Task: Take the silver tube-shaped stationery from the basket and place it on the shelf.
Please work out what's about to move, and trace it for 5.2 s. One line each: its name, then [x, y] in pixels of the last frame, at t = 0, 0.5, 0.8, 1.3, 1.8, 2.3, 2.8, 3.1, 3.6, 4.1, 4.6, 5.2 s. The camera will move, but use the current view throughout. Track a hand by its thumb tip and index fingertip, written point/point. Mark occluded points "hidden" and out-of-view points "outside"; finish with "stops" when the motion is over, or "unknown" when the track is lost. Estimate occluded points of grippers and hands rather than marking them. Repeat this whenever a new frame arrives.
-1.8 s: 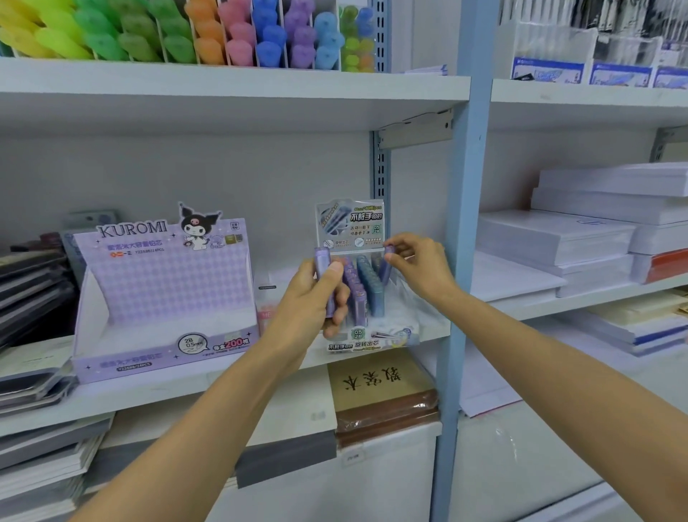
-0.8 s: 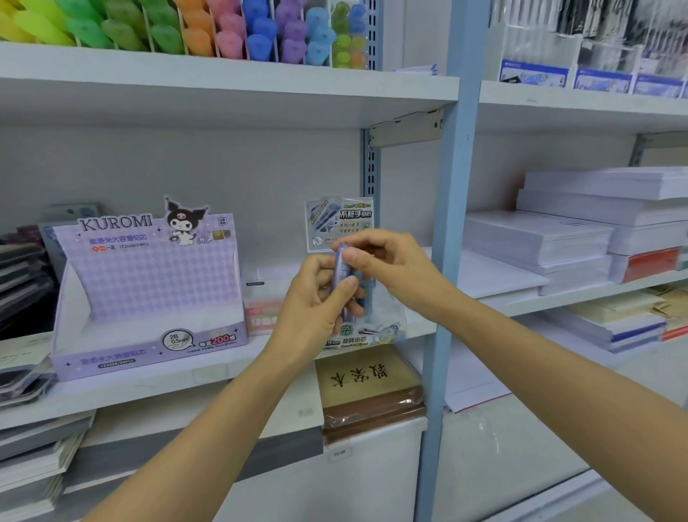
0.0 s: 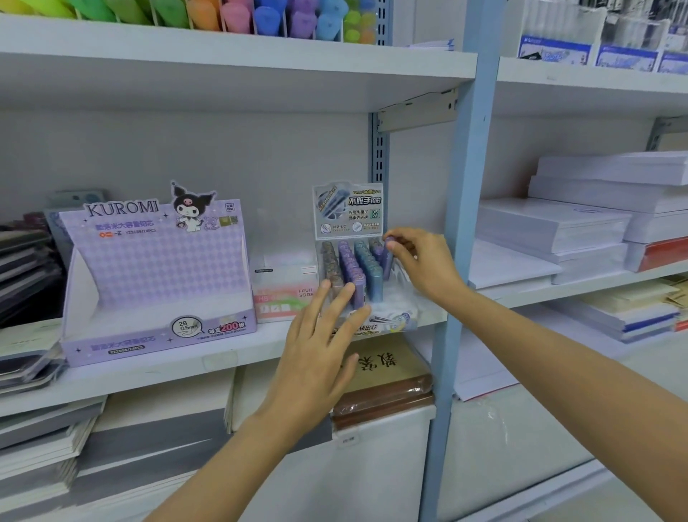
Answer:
purple tube-shaped glue stick: hidden hidden hidden hidden hidden hidden outside outside outside outside outside [265, 508]
silver tube-shaped glue stick: hidden hidden hidden hidden outside outside outside outside outside outside outside [227, 510]
left hand: [353, 352]/[362, 304] [358, 360]/[360, 305] [367, 350]/[367, 297] [320, 476]/[331, 464] outside outside outside outside outside outside outside [259, 505]/[259, 506]
right hand: [390, 241]/[383, 239] [382, 253]/[378, 245] [390, 304]/[386, 278] [360, 416]/[349, 406] outside outside outside outside outside outside outside [278, 508]/[272, 504]

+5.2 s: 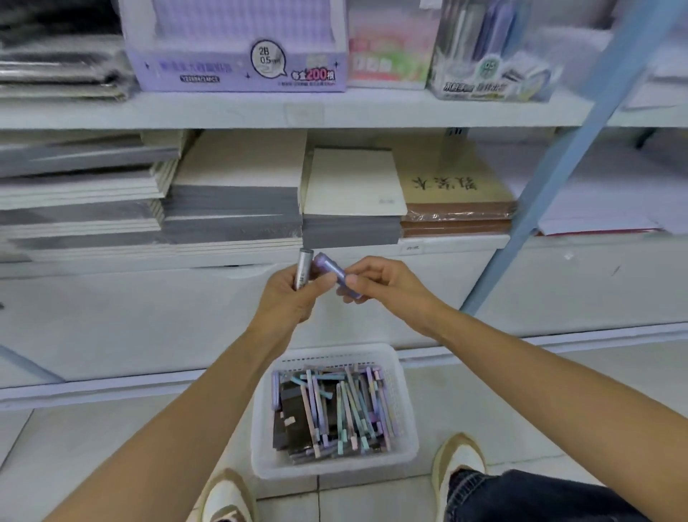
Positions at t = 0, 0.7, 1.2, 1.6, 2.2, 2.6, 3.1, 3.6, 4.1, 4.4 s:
purple tube-shaped glue stick: [338, 276] [500, 68] outside [533, 10] stops
silver tube-shaped glue stick: [303, 270] [431, 62] outside outside outside outside outside [545, 9] [529, 29] [536, 26]
left hand: [331, 274]/[332, 274] [451, 62]/[447, 79] outside outside [487, 2]/outside outside outside [466, 137]/[491, 63] [456, 140]/[485, 71] [446, 146]/[474, 93]
right hand: [347, 280]/[341, 278] [508, 31]/[501, 14] outside outside outside outside outside outside [544, 10]/outside [556, 15]/outside

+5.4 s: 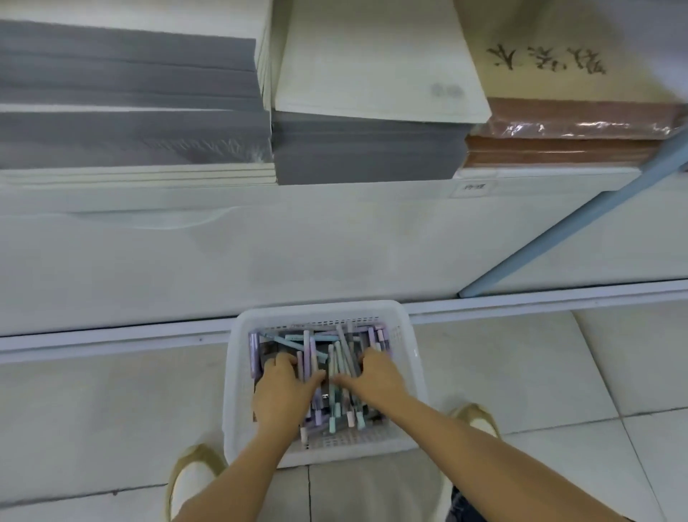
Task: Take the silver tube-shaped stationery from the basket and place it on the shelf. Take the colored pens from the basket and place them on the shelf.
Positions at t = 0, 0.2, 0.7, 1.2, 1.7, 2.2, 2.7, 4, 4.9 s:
gray pen with white cap: hidden hidden [363, 341] [344, 326] [358, 312] [360, 294] hidden hidden hidden
gray pen with white cap: hidden hidden hidden [358, 322] [302, 311] [252, 190] hidden hidden hidden
green and yellow gradient pen: hidden hidden hidden [329, 351] [298, 324] [207, 224] hidden hidden hidden
purple and yellow gradient pen: hidden hidden [291, 342] [323, 356] [290, 330] [215, 216] hidden hidden hidden
left hand: [320, 368]/[294, 363] [318, 365]/[300, 368] [298, 345]/[304, 360] [353, 359]/[349, 376] [310, 344]/[304, 359] [287, 251]/[280, 261] unknown
right hand: [331, 373]/[358, 368] [323, 377]/[350, 382] [354, 349]/[366, 363] [335, 346]/[328, 360] [368, 323]/[350, 335] [388, 304]/[367, 278] unknown

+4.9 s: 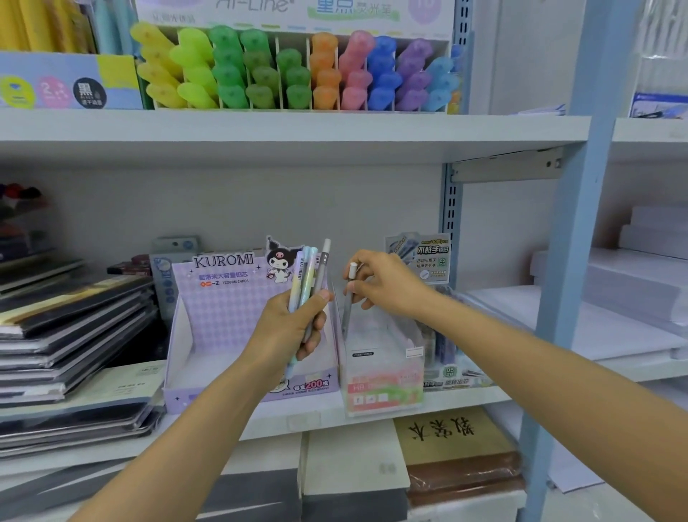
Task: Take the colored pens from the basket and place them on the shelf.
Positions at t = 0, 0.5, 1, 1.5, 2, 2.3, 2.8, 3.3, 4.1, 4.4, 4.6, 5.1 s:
gray pen with white cap: [320, 282] [312, 281] [352, 273] [356, 293] [357, 298] [357, 298] [357, 303] [357, 310] stops
light blue pen: [308, 285] [297, 287] [309, 294] [311, 309] [315, 312] [317, 311] [326, 309] [385, 260] [364, 303] [366, 310] stops
green and yellow gradient pen: [296, 286] [284, 290] [319, 290] [305, 293] [309, 294] [309, 292] [320, 290] [307, 284] [318, 296] [321, 296] [337, 290] [336, 266]
blue and purple gradient pen: hidden hidden hidden hidden hidden hidden hidden hidden [312, 300] [314, 299] [328, 296] [268, 289]
purple and yellow gradient pen: [301, 284] [290, 288] [292, 291] [293, 294] [296, 298] [295, 298] [304, 295] [293, 292] [302, 301] [305, 299] [318, 298] [254, 278]
left hand: [325, 291]/[327, 303] [316, 294]/[321, 302] [335, 288]/[343, 301] [318, 289]/[333, 308] [319, 292]/[337, 308] [319, 292]/[338, 308] [328, 287]/[347, 306] [313, 282]/[332, 291] [325, 294]/[344, 304] [329, 292]/[349, 302] [342, 292]/[363, 302] [316, 270]/[313, 286]
right hand: [351, 280]/[351, 275] [347, 260]/[345, 258] [373, 234]/[369, 233] [369, 262]/[368, 261] [365, 260]/[366, 261] [360, 264]/[362, 258] [352, 252]/[345, 250] [402, 226]/[397, 231] [362, 274]/[365, 266] [363, 263]/[362, 258] [357, 245]/[347, 234] [389, 252]/[387, 247]

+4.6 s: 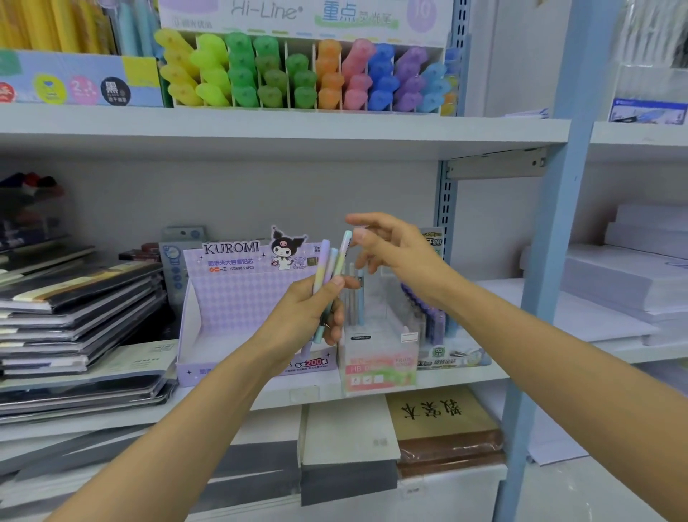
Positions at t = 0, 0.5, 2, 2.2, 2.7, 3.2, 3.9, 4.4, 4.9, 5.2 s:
green and yellow gradient pen: [337, 274] [336, 252] [377, 287] [374, 287] [371, 299] stops
blue and purple gradient pen: [328, 280] [274, 272] [328, 285] [332, 285] [336, 279] [369, 249] [362, 252] [395, 274] [384, 288] [380, 293]
purple and yellow gradient pen: [318, 282] [262, 262] [319, 282] [323, 283] [326, 279] [298, 273] [320, 265] [335, 265] [341, 279] [340, 280]
left hand: [340, 276]/[359, 287] [317, 256]/[315, 270] [333, 272]/[350, 281] [335, 276]/[352, 284] [339, 272]/[355, 285] [332, 266]/[336, 284] [364, 272]/[364, 268] [332, 270]/[351, 283] [341, 286]/[355, 292] [339, 288]/[352, 291]
right hand: [355, 234]/[346, 224] [384, 241]/[382, 236] [381, 255]/[382, 254] [376, 256]/[378, 250] [367, 238]/[362, 228] [399, 220]/[396, 219] [353, 248]/[343, 240] [410, 230]/[405, 231] [386, 255]/[380, 252] [378, 261]/[378, 257]

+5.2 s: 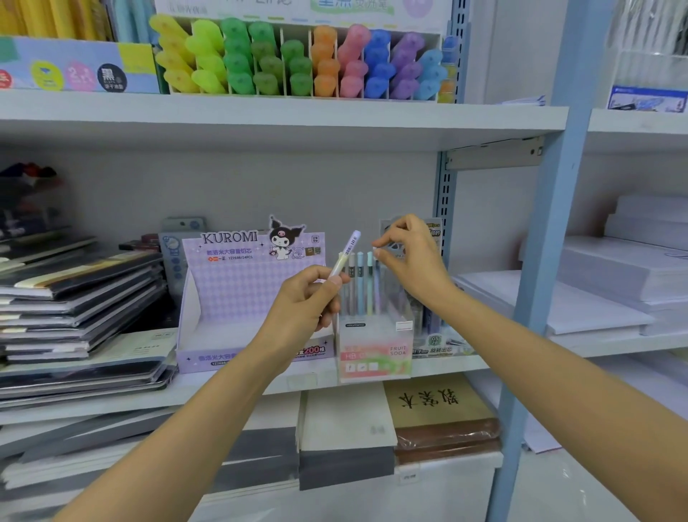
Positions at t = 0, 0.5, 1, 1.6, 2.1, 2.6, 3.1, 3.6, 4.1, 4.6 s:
purple and yellow gradient pen: [338, 268] [351, 268] [342, 259] [375, 249] [347, 283] [347, 284] [342, 287] [339, 296] hidden hidden
left hand: [336, 276]/[350, 279] [345, 275]/[361, 278] [331, 254]/[332, 249] [350, 319]/[350, 282] [342, 365]/[346, 310] [340, 365]/[348, 311] [344, 366]/[350, 308] outside outside outside
right hand: [376, 250]/[376, 247] [375, 228]/[362, 222] [380, 278]/[379, 275] [393, 204]/[389, 203] [350, 250]/[348, 253] [344, 254]/[348, 248] [346, 276]/[339, 248] outside outside outside

